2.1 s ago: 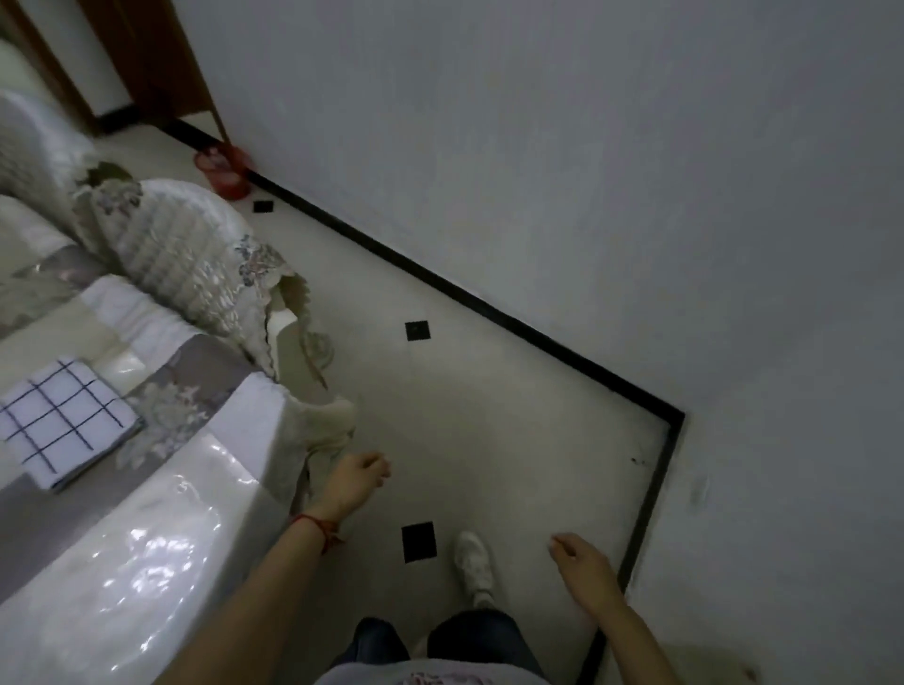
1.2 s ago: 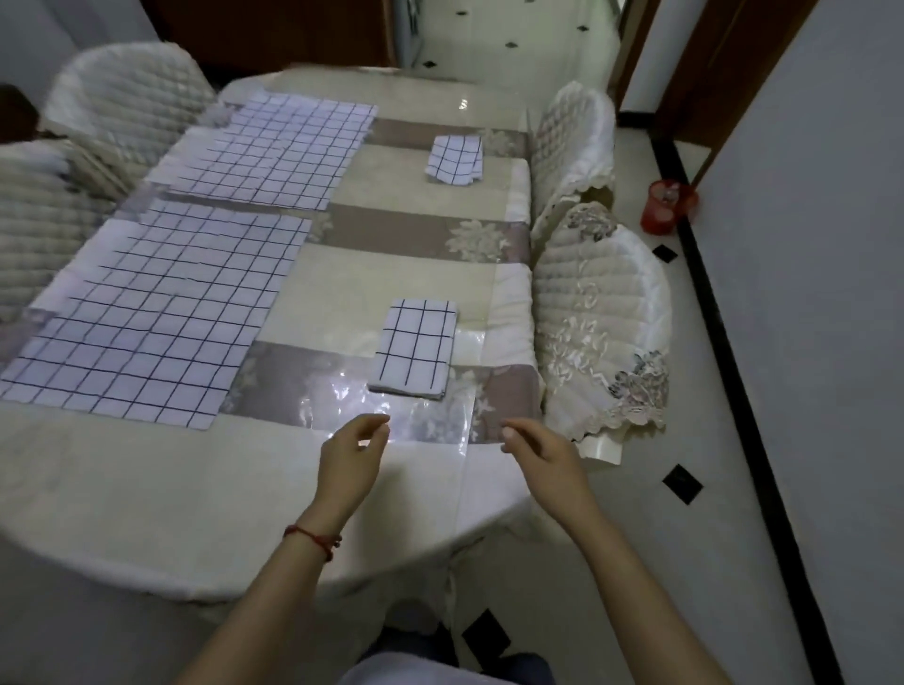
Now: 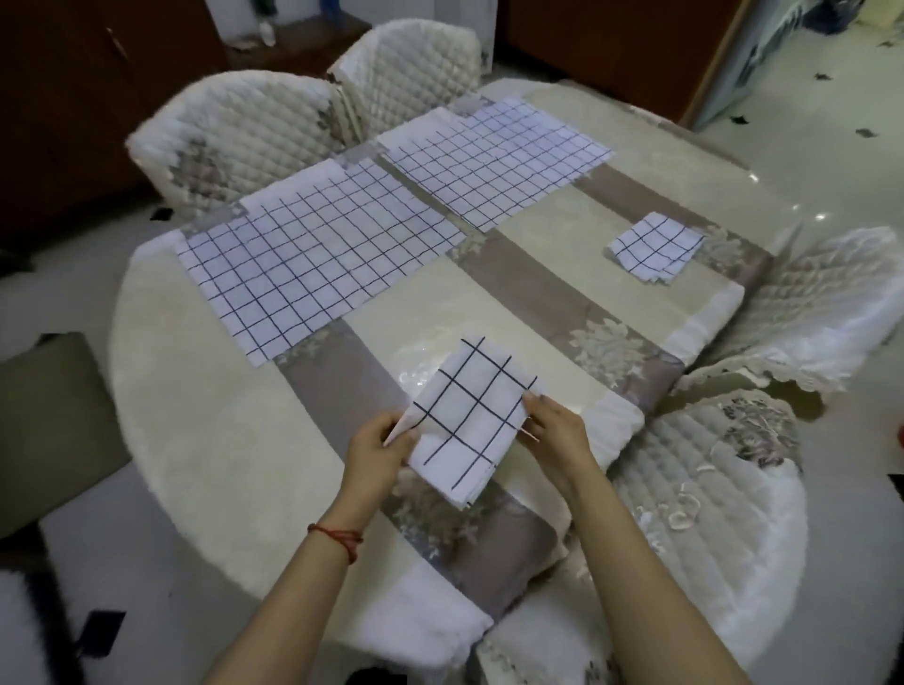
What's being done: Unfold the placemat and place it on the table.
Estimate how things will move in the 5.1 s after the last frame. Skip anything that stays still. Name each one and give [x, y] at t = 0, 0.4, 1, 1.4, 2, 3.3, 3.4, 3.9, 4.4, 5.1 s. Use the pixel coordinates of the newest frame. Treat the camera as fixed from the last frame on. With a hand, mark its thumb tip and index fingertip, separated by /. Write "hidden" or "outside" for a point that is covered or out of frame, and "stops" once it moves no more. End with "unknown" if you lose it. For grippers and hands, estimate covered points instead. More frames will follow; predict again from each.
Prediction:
white grid-pattern placemat: [463, 419] [452, 407] [422, 462] [468, 451] [454, 425] [471, 432] [457, 426] [472, 460] [451, 436] [493, 504]
left hand: [413, 429]/[416, 434] [420, 422]/[413, 409] [362, 422]/[373, 430] [379, 402]/[355, 355] [347, 354]/[376, 380] [318, 396]/[341, 419] [294, 409]/[294, 412] [416, 314]/[426, 344] [260, 268]/[210, 250] [438, 330]/[459, 350]
right hand: [518, 395]/[511, 393] [452, 404]/[458, 413] [445, 441]/[485, 456] [467, 386]/[478, 405] [542, 350]/[585, 373] [474, 323]/[541, 360] [480, 300]/[538, 336] [485, 326]/[502, 344] [521, 306]/[543, 321] [439, 357]/[469, 373]

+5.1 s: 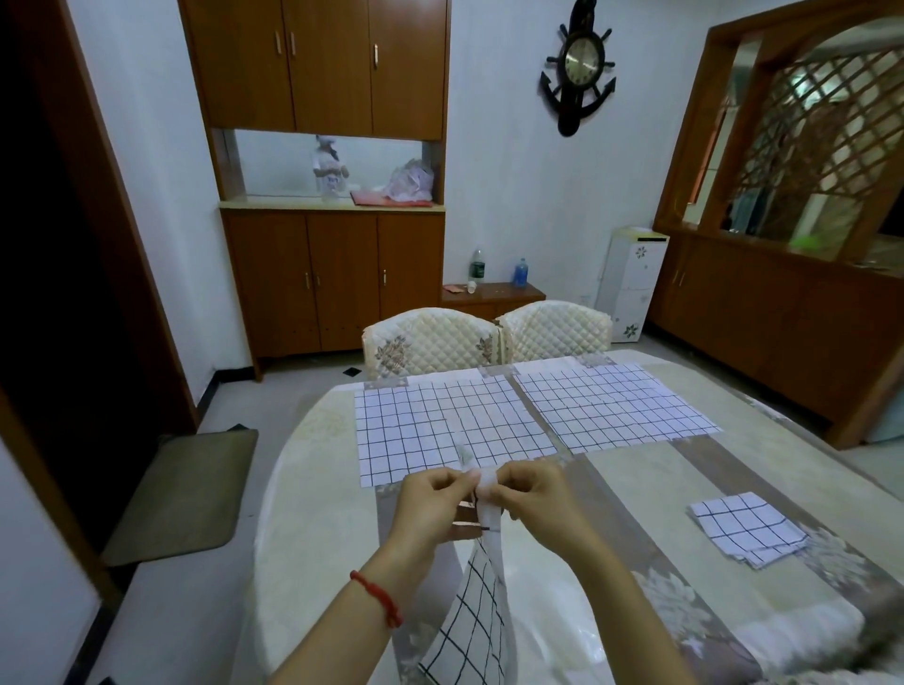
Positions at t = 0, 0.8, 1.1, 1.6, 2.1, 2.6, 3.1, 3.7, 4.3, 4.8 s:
white grid-pattern placemat: [473, 607] [480, 531] [473, 479] [480, 417] [493, 512] [501, 549] [506, 546] [505, 562] [507, 561] [499, 567]
left hand: [478, 467]/[488, 486] [372, 440]/[373, 449] [355, 384]/[358, 386] [340, 380]/[343, 375] [370, 576]/[374, 574] [381, 616]/[380, 622] [398, 627]/[371, 637] [378, 646]/[374, 659] [409, 632]/[388, 621] [490, 538]/[468, 527]
right hand: [475, 487]/[488, 502] [575, 429]/[576, 446] [592, 373]/[588, 381] [640, 381]/[641, 387] [643, 529]/[641, 525] [651, 585]/[647, 572] [644, 568]/[647, 575] [648, 577]/[648, 587] [633, 562]/[640, 556] [527, 538]/[519, 515]

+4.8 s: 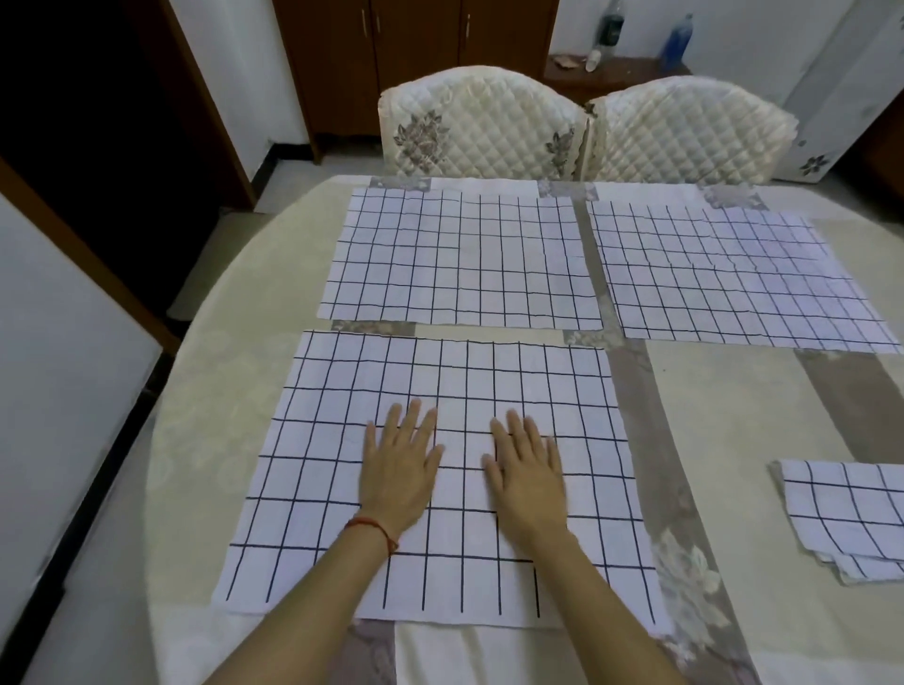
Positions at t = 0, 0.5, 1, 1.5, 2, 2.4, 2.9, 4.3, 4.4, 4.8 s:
white grid-pattern placemat: [847, 516] [847, 516] [847, 516] [847, 516] [847, 516] [847, 516] [835, 512] [871, 513] [840, 519] outside
left hand: [439, 438]/[428, 407] [463, 412]/[458, 379] [444, 442]/[434, 416] [390, 474]/[372, 446] [383, 507]/[357, 470] [647, 517]/[623, 482] [833, 522]/[792, 493] [858, 436]/[854, 495] [805, 441]/[800, 473] outside
right hand: [492, 451]/[501, 411] [466, 404]/[471, 378] [489, 424]/[498, 391] [533, 481]/[553, 448] [577, 520]/[584, 481] [833, 503]/[820, 470] outside outside outside outside

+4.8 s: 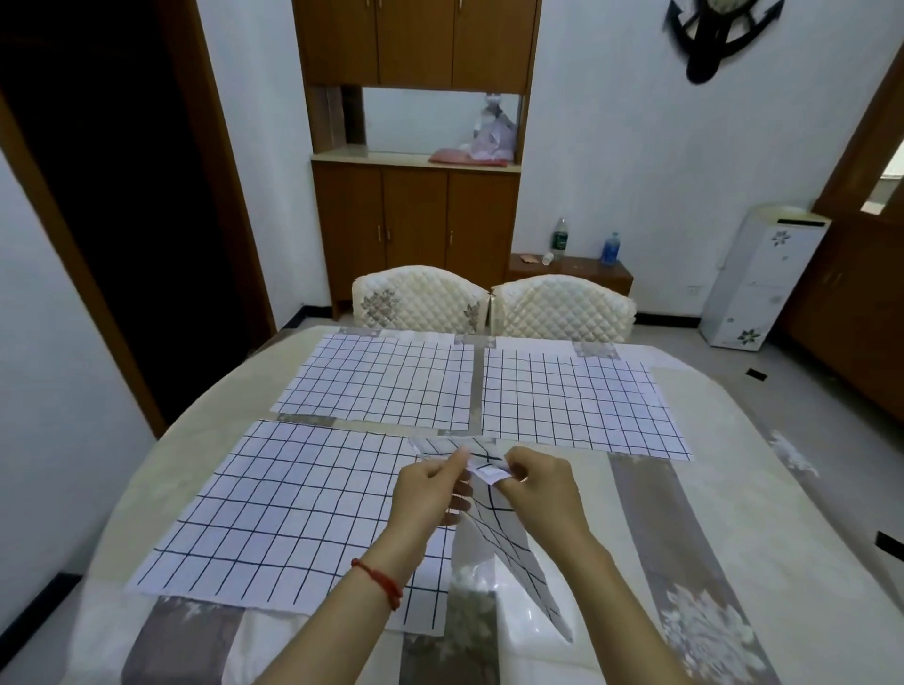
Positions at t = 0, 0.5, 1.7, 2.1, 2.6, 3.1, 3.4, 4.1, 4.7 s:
white grid-pattern placemat: [497, 523] [480, 517] [576, 543] [572, 493] [558, 461] [595, 519] [608, 551] [599, 570] [601, 562]
left hand: [467, 446]/[474, 475] [445, 443]/[451, 457] [539, 416]/[542, 421] [484, 383]/[490, 393] [423, 352]/[424, 361] [467, 391]/[467, 400] [487, 429]/[488, 437] [482, 461]/[481, 462] [482, 454]/[479, 460]
right hand: [493, 464]/[507, 482] [500, 480]/[506, 494] [578, 434]/[592, 447] [685, 428]/[681, 454] [856, 450]/[841, 458] [813, 407]/[803, 413] [744, 454]/[733, 461] [661, 483]/[657, 483] [610, 502]/[609, 483]

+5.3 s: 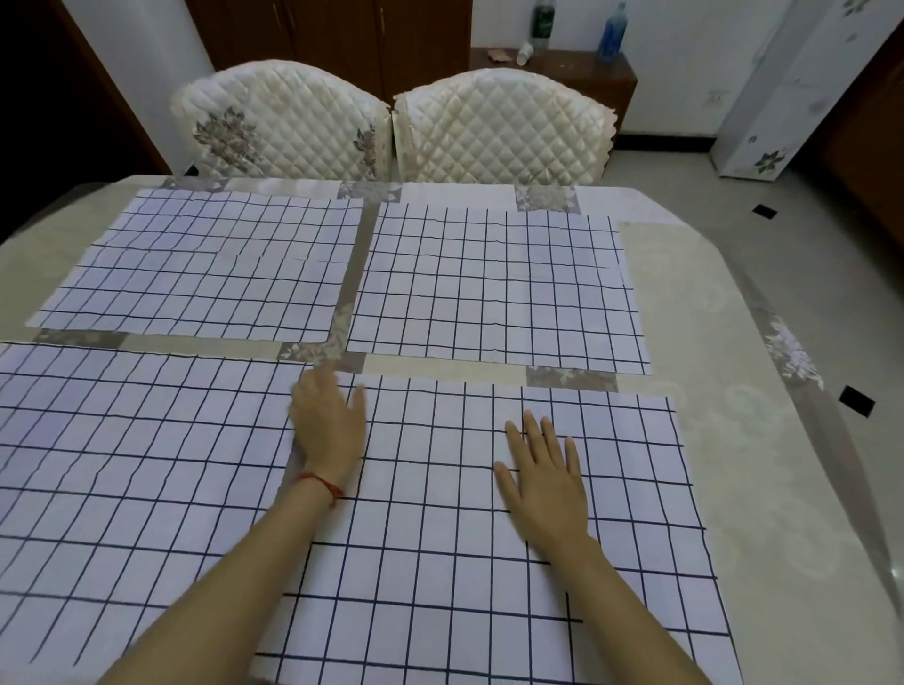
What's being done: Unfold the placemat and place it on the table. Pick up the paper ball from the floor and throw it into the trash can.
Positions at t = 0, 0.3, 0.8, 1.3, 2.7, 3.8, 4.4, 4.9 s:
left hand: [358, 386]/[339, 370] [483, 470]/[475, 448] [481, 476]/[463, 434] [500, 566]/[487, 508] unknown
right hand: [504, 463]/[516, 414] [501, 461]/[509, 417] [522, 534]/[529, 488] [591, 553]/[604, 499] unknown

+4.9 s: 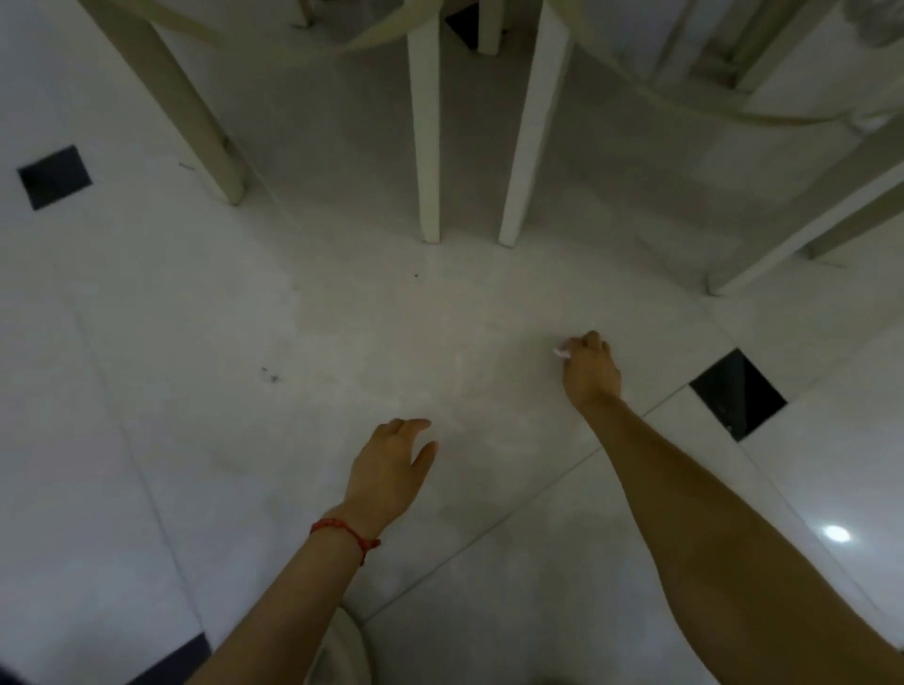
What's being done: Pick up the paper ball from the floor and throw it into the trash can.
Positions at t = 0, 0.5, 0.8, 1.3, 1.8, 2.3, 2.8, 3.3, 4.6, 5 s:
crumpled white paper ball: [564, 353] [492, 379] [679, 491] hidden hidden hidden hidden hidden outside outside
left hand: [433, 436]/[428, 412] [326, 415]/[325, 386] outside unknown
right hand: [572, 355]/[568, 347] [487, 378]/[481, 375] [638, 485]/[601, 569] unknown

